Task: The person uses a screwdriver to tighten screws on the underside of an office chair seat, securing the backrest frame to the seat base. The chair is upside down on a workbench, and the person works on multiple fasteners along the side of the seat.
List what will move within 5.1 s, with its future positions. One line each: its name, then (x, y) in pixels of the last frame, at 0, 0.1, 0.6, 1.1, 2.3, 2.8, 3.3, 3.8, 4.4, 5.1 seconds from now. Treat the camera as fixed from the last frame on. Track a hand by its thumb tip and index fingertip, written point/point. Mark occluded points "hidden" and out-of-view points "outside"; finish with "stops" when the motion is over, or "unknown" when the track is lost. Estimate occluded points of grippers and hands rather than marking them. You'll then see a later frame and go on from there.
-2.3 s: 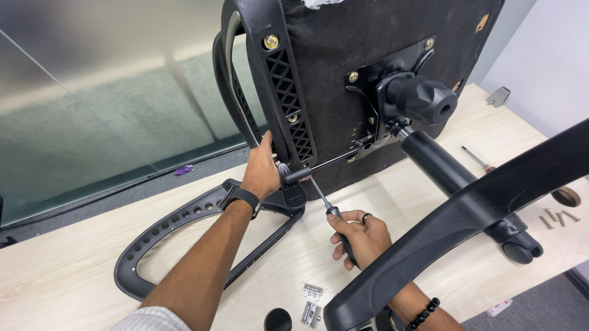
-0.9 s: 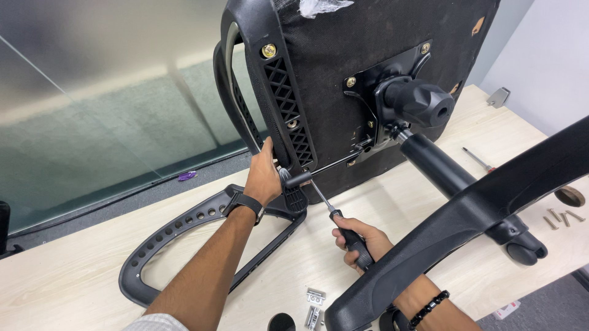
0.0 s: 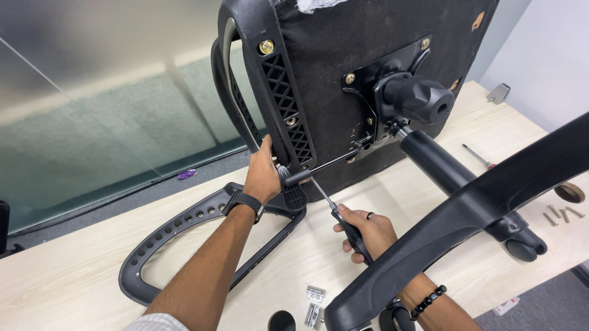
left hand: (277, 159)/(278, 141) (295, 164)/(280, 141) (273, 162)/(275, 143) (289, 160)/(282, 140) (292, 161)/(277, 141) (289, 160)/(280, 141) (283, 162)/(280, 142) (307, 170)/(282, 140) (294, 165)/(280, 139) (283, 163)/(279, 140)
right hand: (342, 206)/(340, 226) (332, 216)/(341, 225) (328, 218)/(337, 226) (349, 209)/(332, 232) (333, 219)/(332, 231) (324, 224)/(335, 228) (340, 212)/(326, 230) (337, 209)/(332, 233) (341, 207)/(324, 227) (328, 215)/(332, 227)

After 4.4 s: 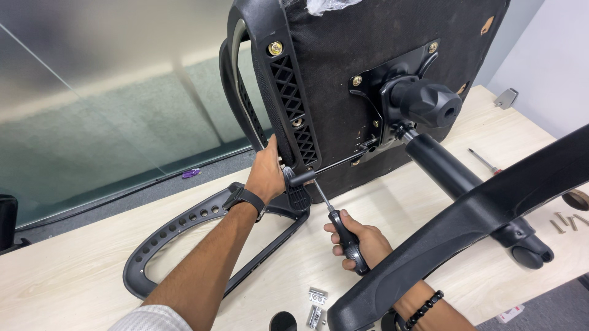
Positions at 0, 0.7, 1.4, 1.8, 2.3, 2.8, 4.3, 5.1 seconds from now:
left hand: (296, 167)/(283, 142) (286, 165)/(282, 143) (276, 162)/(281, 141) (278, 165)/(280, 143) (288, 164)/(281, 143) (283, 166)/(280, 143) (277, 166)/(279, 143) (285, 167)/(280, 144)
right hand: (343, 211)/(325, 231) (330, 219)/(334, 230) (337, 216)/(337, 231) (331, 219)/(336, 226) (337, 216)/(334, 231) (339, 209)/(332, 227) (340, 212)/(330, 234) (338, 211)/(328, 232)

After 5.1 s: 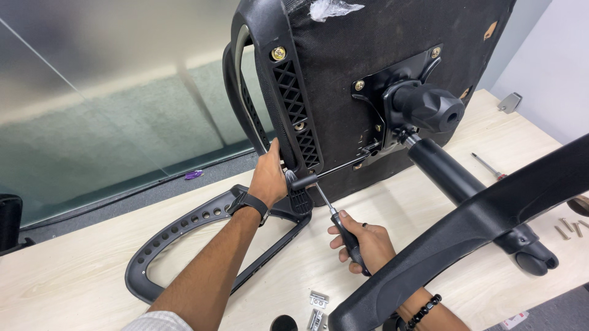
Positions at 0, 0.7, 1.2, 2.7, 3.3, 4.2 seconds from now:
right hand: (342, 213)/(331, 234) (336, 218)/(341, 226) (343, 213)/(342, 229) (343, 214)/(339, 230) (341, 217)/(342, 230) (347, 210)/(340, 224)

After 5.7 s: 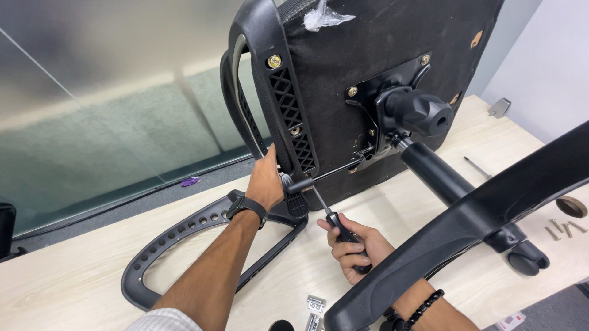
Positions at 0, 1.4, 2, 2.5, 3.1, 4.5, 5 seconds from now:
left hand: (275, 170)/(279, 144) (287, 168)/(285, 142) (280, 170)/(282, 145) (277, 171)/(279, 142) (298, 178)/(277, 143) (302, 173)/(282, 143) (307, 178)/(280, 145)

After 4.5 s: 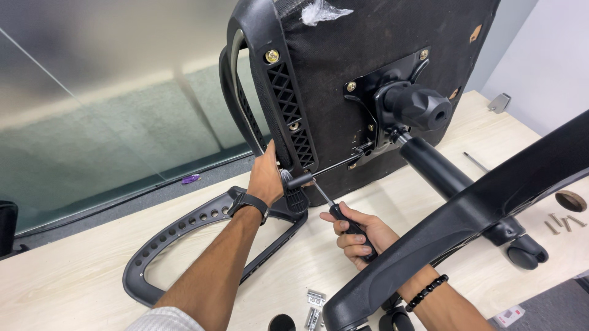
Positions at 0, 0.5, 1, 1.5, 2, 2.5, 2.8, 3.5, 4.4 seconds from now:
black-handled screwdriver: (341, 219) (342, 217) (341, 219) (341, 217) (341, 215) (451, 317) (533, 304) (405, 78) (363, 61)
left hand: (301, 170)/(281, 140) (307, 175)/(279, 142) (288, 163)/(281, 144) (283, 162)/(281, 143) (289, 168)/(278, 142) (285, 158)/(282, 120) (296, 68)/(277, 39) (326, 52)/(287, 39) (328, 53)/(287, 33)
right hand: (345, 204)/(323, 218) (348, 205)/(323, 212) (341, 212)/(329, 227) (341, 210)/(324, 224) (342, 204)/(316, 220) (460, 327)/(466, 330) (571, 328)/(574, 330) (422, 75)/(423, 83) (343, 74)/(373, 33)

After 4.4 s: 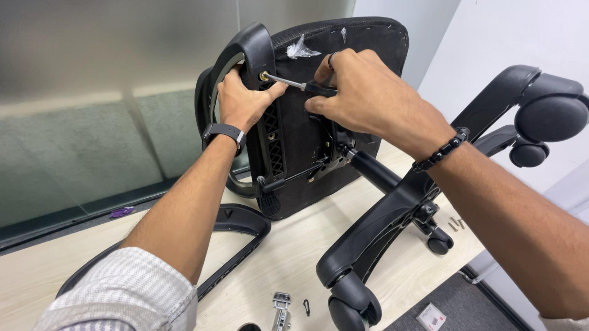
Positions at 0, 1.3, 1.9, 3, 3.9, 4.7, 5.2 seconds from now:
black-handled screwdriver: (313, 88) (309, 97) (316, 96) (311, 93) (317, 95) (308, 94) (310, 104)
left hand: (285, 85)/(251, 68) (283, 85)/(251, 76) (285, 83)/(252, 71) (283, 83)/(250, 74) (285, 83)/(247, 71) (286, 80)/(251, 76) (283, 79)/(251, 81)
right hand: (301, 95)/(318, 72) (305, 108)/(329, 105) (314, 106)/(326, 88) (305, 102)/(329, 106) (316, 104)/(331, 102) (297, 102)/(327, 112) (300, 97)/(309, 121)

